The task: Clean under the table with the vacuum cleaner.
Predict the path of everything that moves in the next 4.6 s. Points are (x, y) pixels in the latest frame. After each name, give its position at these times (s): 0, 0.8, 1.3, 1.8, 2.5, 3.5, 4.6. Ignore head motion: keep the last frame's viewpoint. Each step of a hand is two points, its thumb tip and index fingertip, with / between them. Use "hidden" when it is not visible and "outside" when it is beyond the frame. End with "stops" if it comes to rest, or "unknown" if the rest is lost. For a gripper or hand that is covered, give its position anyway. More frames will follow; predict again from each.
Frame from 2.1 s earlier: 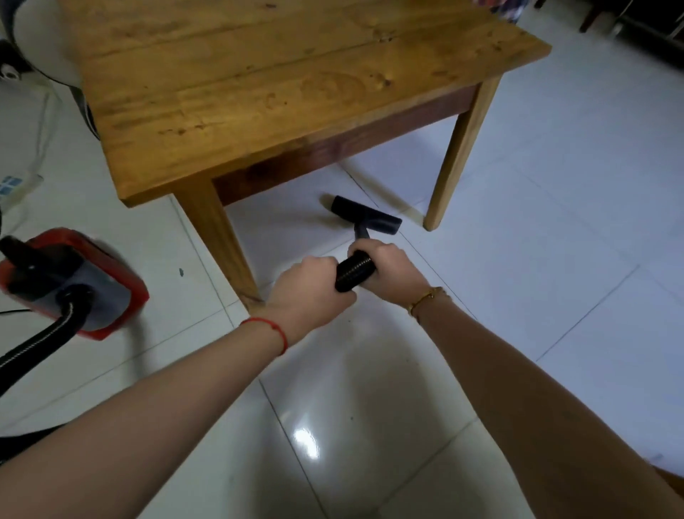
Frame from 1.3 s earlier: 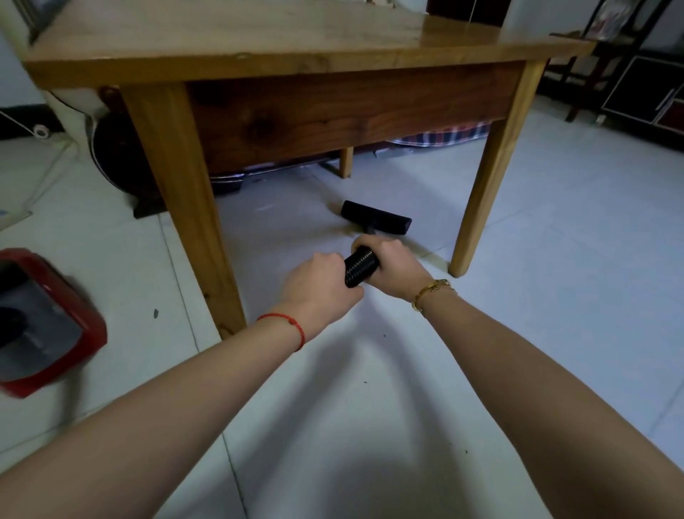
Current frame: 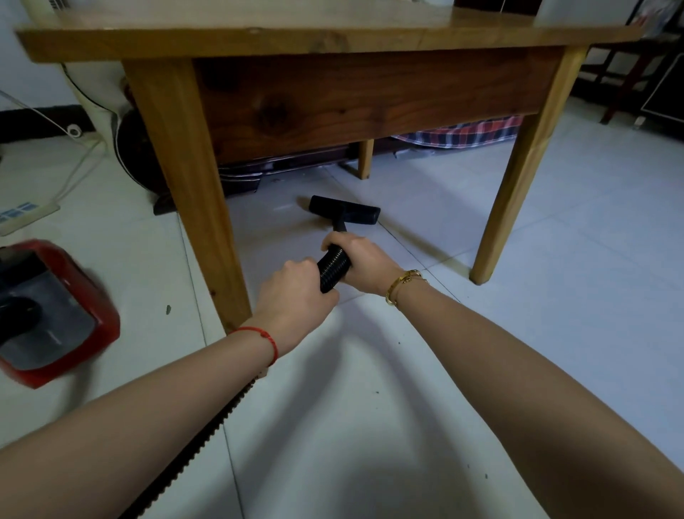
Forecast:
black vacuum hose with wand and nozzle: (336, 261) (323, 229) (314, 267) (321, 317) (380, 287) (364, 292) hidden
left hand: (327, 284)/(317, 277) (320, 245)/(308, 241) (309, 291)/(297, 288) (304, 353)/(290, 347) (361, 310)/(353, 301) (322, 323)/(306, 315) unknown
right hand: (332, 271)/(327, 250) (316, 236)/(312, 222) (311, 275)/(304, 260) (319, 318)/(318, 297) (380, 290)/(382, 276) (361, 316)/(360, 301) unknown

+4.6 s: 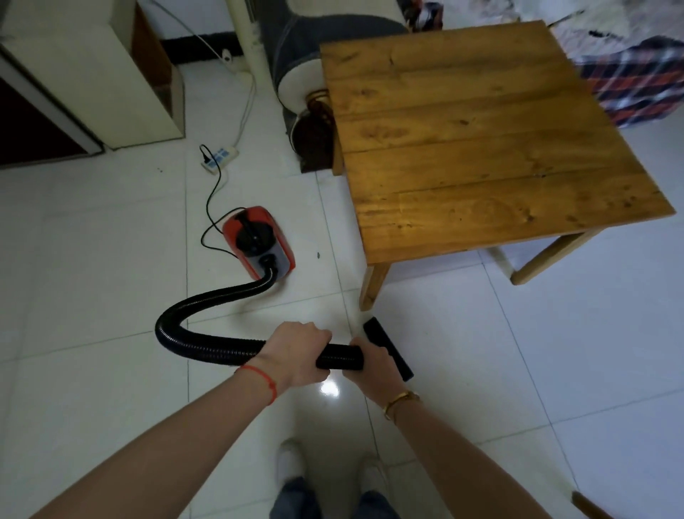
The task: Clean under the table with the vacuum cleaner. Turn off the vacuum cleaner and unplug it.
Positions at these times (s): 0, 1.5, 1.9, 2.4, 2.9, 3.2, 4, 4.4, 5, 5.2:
black vacuum hose with wand and nozzle: (342, 356) (245, 190) (257, 180) (281, 211) (275, 223) (265, 220) (280, 218) stops
left hand: (326, 361)/(322, 345) (203, 148)/(211, 134) (215, 133)/(226, 114) (211, 185)/(219, 183) (221, 220)/(232, 219) (228, 223)/(235, 219) (234, 220)/(245, 209) (229, 221)/(237, 220) (228, 218)/(239, 211) (230, 223)/(240, 208)
right hand: (345, 365)/(350, 357) (251, 230)/(259, 224) (256, 216)/(262, 212) (271, 212)/(283, 220) (241, 225)/(281, 229) (230, 228)/(277, 228) (262, 231)/(281, 225) (262, 231)/(279, 225) stops

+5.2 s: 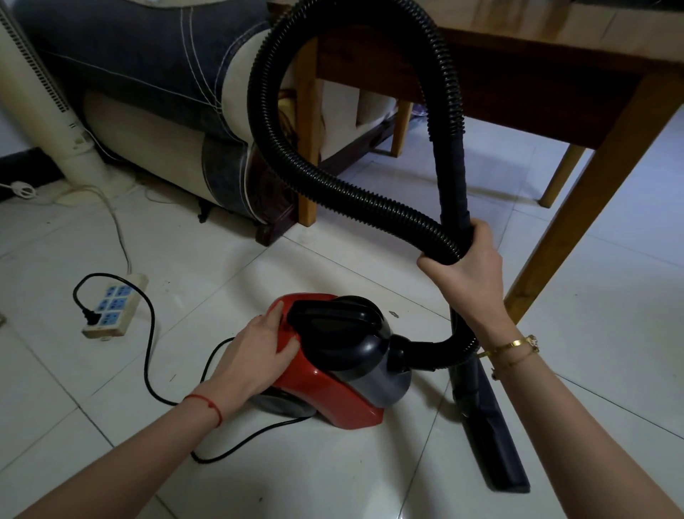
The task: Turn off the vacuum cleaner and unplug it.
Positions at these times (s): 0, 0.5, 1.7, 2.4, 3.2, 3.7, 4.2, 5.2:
red and black vacuum cleaner body: (326, 358) (329, 356) (238, 260) (246, 257) (240, 254) (234, 249) stops
black vacuum hose with wand and nozzle: (454, 201) (445, 197) (306, 104) (293, 115) (287, 93) (201, 112) stops
left hand: (297, 333)/(288, 297) (336, 317)/(342, 308) (222, 208)/(225, 204) (232, 205)/(233, 200) (211, 206)/(203, 181) (132, 238)/(120, 218) (47, 303)/(27, 283) (111, 319)/(85, 316)
right hand: (422, 258)/(451, 223) (419, 257)/(443, 220) (282, 136)/(300, 109) (269, 147)/(291, 115) (237, 147)/(280, 92) (161, 196)/(154, 170) (95, 260)/(95, 252) (56, 299)/(72, 285)

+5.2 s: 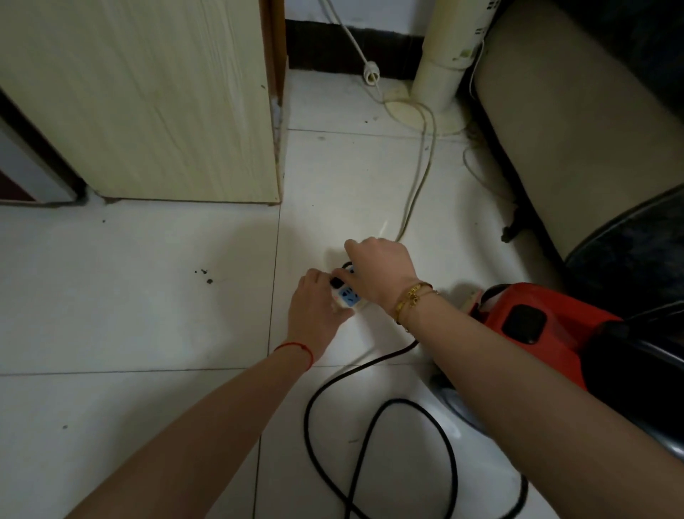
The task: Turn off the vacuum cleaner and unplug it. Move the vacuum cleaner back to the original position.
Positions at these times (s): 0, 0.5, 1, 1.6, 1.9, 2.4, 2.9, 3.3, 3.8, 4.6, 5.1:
red and black vacuum cleaner body: (577, 364) (577, 364) (577, 364) (577, 364) (577, 364) (577, 364) (577, 364) (576, 411) (568, 406) (545, 390) (571, 411)
black power plug with cord: (338, 281) (336, 283) (349, 231) (436, 181) (515, 196) outside outside outside outside hidden hidden
left hand: (353, 311)/(336, 285) (352, 312)/(332, 286) (350, 310)/(333, 284) (427, 346)/(416, 339) (495, 357)/(493, 372) (667, 344)/(631, 361) outside outside outside outside/(667, 368) outside
right hand: (335, 261)/(357, 254) (341, 269)/(355, 279) (360, 237)/(366, 258) (434, 222)/(417, 224) (504, 238)/(473, 233) outside outside outside outside outside outside

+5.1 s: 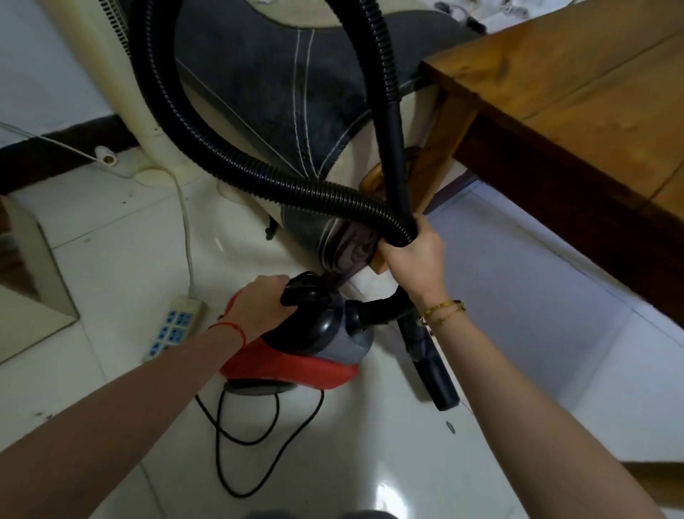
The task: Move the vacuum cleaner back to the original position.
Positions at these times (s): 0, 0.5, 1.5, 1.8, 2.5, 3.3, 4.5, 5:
red and black vacuum cleaner body: (297, 334) (157, 359) hidden hidden hidden hidden hidden hidden
black vacuum hose with wand and nozzle: (395, 187) outside hidden hidden hidden hidden hidden hidden
left hand: (290, 299)/(281, 302) (48, 192)/(85, 195) unknown
right hand: (382, 243)/(395, 222) outside unknown

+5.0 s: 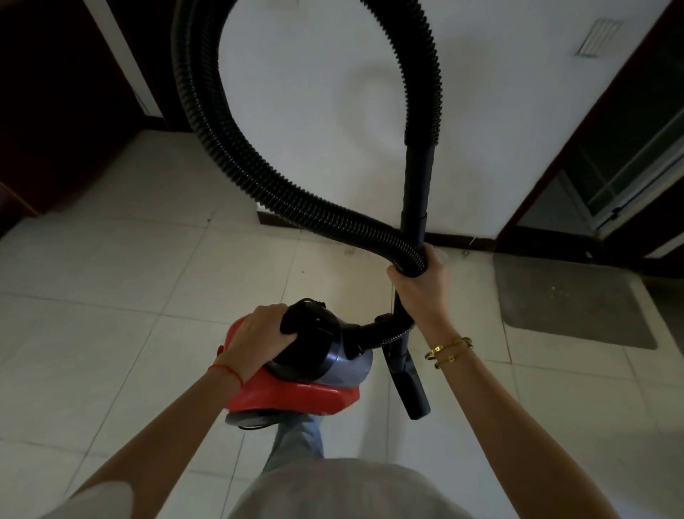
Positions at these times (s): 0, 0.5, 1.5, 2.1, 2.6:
red and black vacuum cleaner body: (296, 361) (287, 217) (318, 199) (327, 228) (326, 234)
black vacuum hose with wand and nozzle: (414, 217) (384, 123) (373, 149) (372, 193) (368, 202)
black power plug with cord: hidden (310, 183) (332, 182) (339, 214) (337, 221)
left hand: (292, 326)/(287, 328) (291, 190)/(288, 197) (321, 192)/(318, 192) (329, 222)/(327, 221) (328, 231)/(326, 230)
right hand: (392, 269)/(402, 251) (363, 156)/(375, 145) (359, 166)/(368, 160) (359, 207)/(367, 203) (354, 214)/(365, 208)

